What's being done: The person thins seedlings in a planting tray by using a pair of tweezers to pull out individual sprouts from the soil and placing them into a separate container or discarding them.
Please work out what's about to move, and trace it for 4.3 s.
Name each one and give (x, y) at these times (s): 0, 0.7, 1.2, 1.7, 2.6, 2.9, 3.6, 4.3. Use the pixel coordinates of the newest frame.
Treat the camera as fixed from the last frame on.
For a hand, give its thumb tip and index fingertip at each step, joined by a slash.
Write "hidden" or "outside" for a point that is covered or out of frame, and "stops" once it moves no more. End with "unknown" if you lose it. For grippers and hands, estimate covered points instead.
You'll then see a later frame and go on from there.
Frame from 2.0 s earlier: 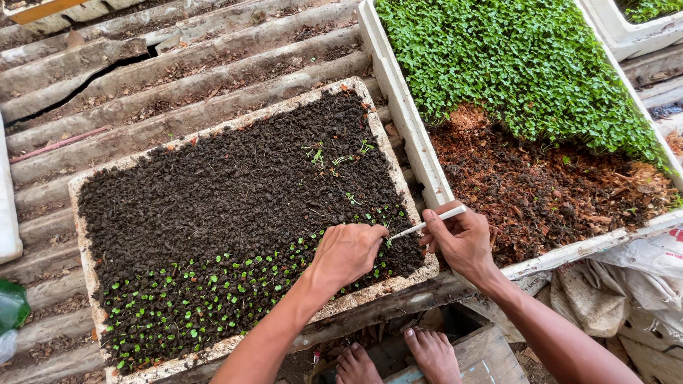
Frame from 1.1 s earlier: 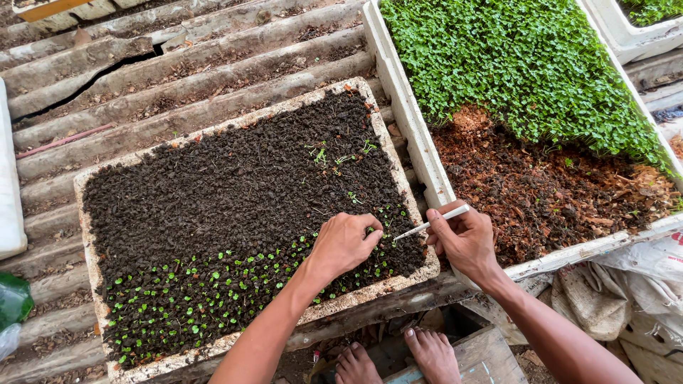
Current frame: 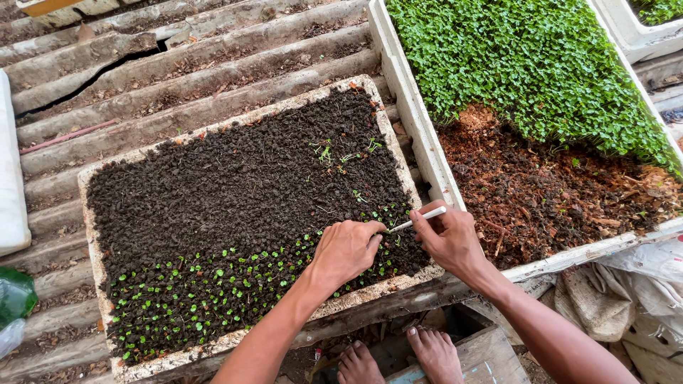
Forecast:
white pointed stick tool: (416, 220) (426, 218) (425, 222) (424, 222) (421, 221) (432, 219) (421, 225) (443, 220)
left hand: (374, 237)/(383, 230) (376, 242)/(380, 241) (376, 240)/(380, 236) (378, 238)/(378, 238) (376, 236)/(378, 236) (384, 237)/(387, 238) (378, 233)/(381, 233) (398, 248)/(393, 248)
right hand: (414, 217)/(418, 223) (428, 209)/(426, 218) (426, 213)/(426, 222) (424, 213)/(423, 222) (416, 215)/(418, 223) (431, 211)/(429, 220) (418, 218)/(418, 227) (442, 210)/(441, 220)

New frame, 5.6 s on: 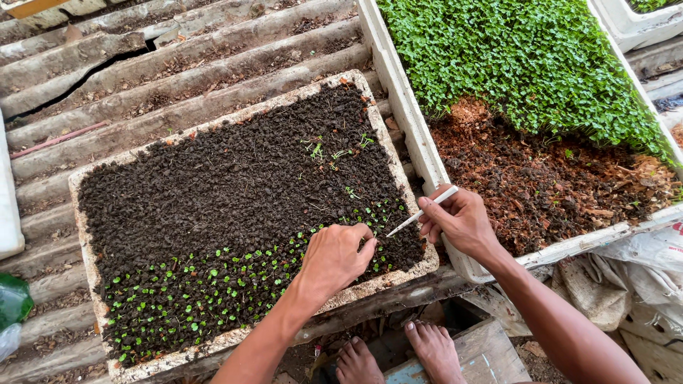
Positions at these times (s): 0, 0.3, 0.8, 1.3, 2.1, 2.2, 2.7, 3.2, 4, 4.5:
white pointed stick tool: (423, 211) (414, 215) (402, 214) (430, 229) (417, 230) (420, 229) (441, 219) (443, 218) (449, 216) (435, 204)
single green sprout: (350, 192) (350, 192) (350, 192) (350, 192) (350, 192) (350, 192) (350, 192) (353, 195) (396, 225) (393, 226)
left hand: (371, 241)/(367, 247) (371, 245)/(372, 250) (382, 254)/(377, 260) (388, 257)/(387, 263) (362, 223)/(361, 227) (347, 208)/(347, 211) (348, 194)/(351, 189) (347, 199)/(355, 199) (388, 223)/(393, 225) (377, 220)/(381, 228)
right hand: (421, 202)/(422, 211) (412, 207)/(414, 215) (394, 211)/(401, 218) (428, 221)/(429, 230) (410, 223)/(414, 230) (413, 222)/(417, 232) (436, 209)/(438, 220) (438, 206)/(440, 217) (446, 204)/(447, 215) (435, 195)/(435, 203)

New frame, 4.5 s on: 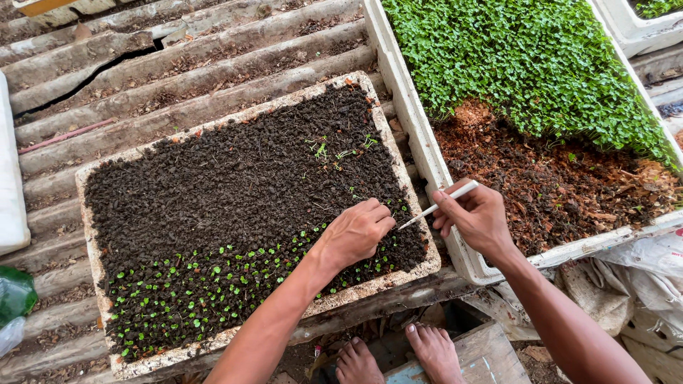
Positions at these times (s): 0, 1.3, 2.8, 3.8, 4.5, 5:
white pointed stick tool: (438, 206) (412, 208) (456, 201) (448, 203) (429, 207) (442, 203)
left hand: (380, 222)/(383, 229) (346, 202)/(354, 201) (345, 200)/(349, 199) (392, 215)/(386, 221) (364, 197)/(366, 198) (344, 190)/(346, 187)
right hand: (438, 197)/(438, 205) (402, 205)/(413, 212) (450, 191)/(456, 201) (447, 192)/(448, 200) (422, 208)/(428, 212) (436, 197)/(440, 202)

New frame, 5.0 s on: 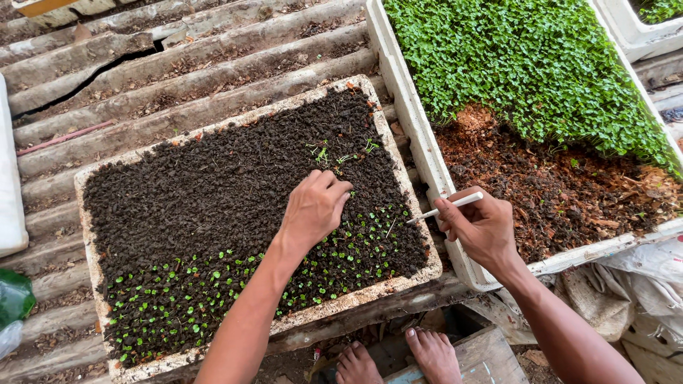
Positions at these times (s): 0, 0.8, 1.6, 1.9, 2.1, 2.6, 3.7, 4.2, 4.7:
white pointed stick tool: (444, 209) (455, 214) (437, 224) (445, 224) (462, 221) (482, 214) (467, 226) (454, 225) (449, 223)
left hand: (345, 193)/(347, 191) (395, 227)/(398, 227) (385, 230)/(393, 229) (360, 200)/(365, 200) (323, 168)/(324, 167) (339, 165)/(336, 165) (406, 231)/(413, 234) (405, 226)/(411, 224) (403, 223)/(408, 222)
right hand: (438, 203)/(442, 208) (450, 204)/(452, 212) (431, 218)/(435, 226) (439, 220)/(443, 228) (458, 215)/(460, 222) (481, 208)/(480, 214) (467, 219)/(467, 225) (455, 220)/(453, 225) (451, 220)/(449, 225)

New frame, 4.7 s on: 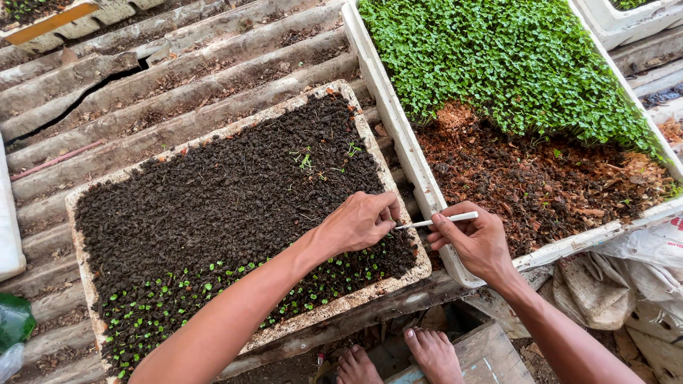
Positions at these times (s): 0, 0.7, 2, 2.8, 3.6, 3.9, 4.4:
white pointed stick tool: (435, 221) (413, 216) (423, 223) (439, 220) (448, 217) (455, 219) (467, 217)
small clump of green seedlings: (353, 150) (353, 150) (353, 150) (353, 150) (355, 151) (358, 152) (400, 224)
left hand: (390, 224)/(394, 222) (392, 228)/(396, 225) (389, 210)/(393, 207) (345, 148)/(350, 144) (351, 160)/(355, 147) (355, 165)/(359, 147) (401, 233)/(406, 205)
right hand: (436, 218)/(436, 223) (406, 218)/(412, 219) (415, 220)/(421, 227) (431, 212)/(439, 222) (440, 207)/(446, 220) (452, 208)/(455, 219) (459, 218)/(448, 215)

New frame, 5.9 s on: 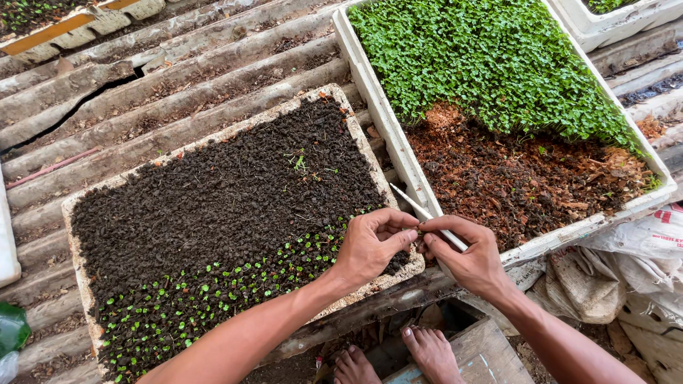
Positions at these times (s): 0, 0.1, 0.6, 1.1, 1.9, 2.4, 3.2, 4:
white pointed stick tool: (429, 218) (429, 218) (417, 225) (412, 225) (390, 224) (421, 244) (408, 222) (436, 213)
small clump of green seedlings: (418, 230) (418, 232) (408, 242) (403, 240) (359, 226) (344, 235) (346, 247) hidden
left hand: (420, 235)/(419, 224) (419, 235)/(418, 224) (406, 235)/(407, 228) (398, 238)/(398, 232) (354, 219)/(356, 212) (340, 232)/(342, 224) (343, 245)/(344, 238) (383, 245)/(391, 214)
right hand: (428, 236)/(420, 226) (427, 238)/(421, 226) (409, 255)/(407, 237) (410, 242)/(404, 235) (392, 249)/(397, 253) (408, 247)/(394, 244) (409, 221)/(409, 221) (432, 213)/(432, 214)

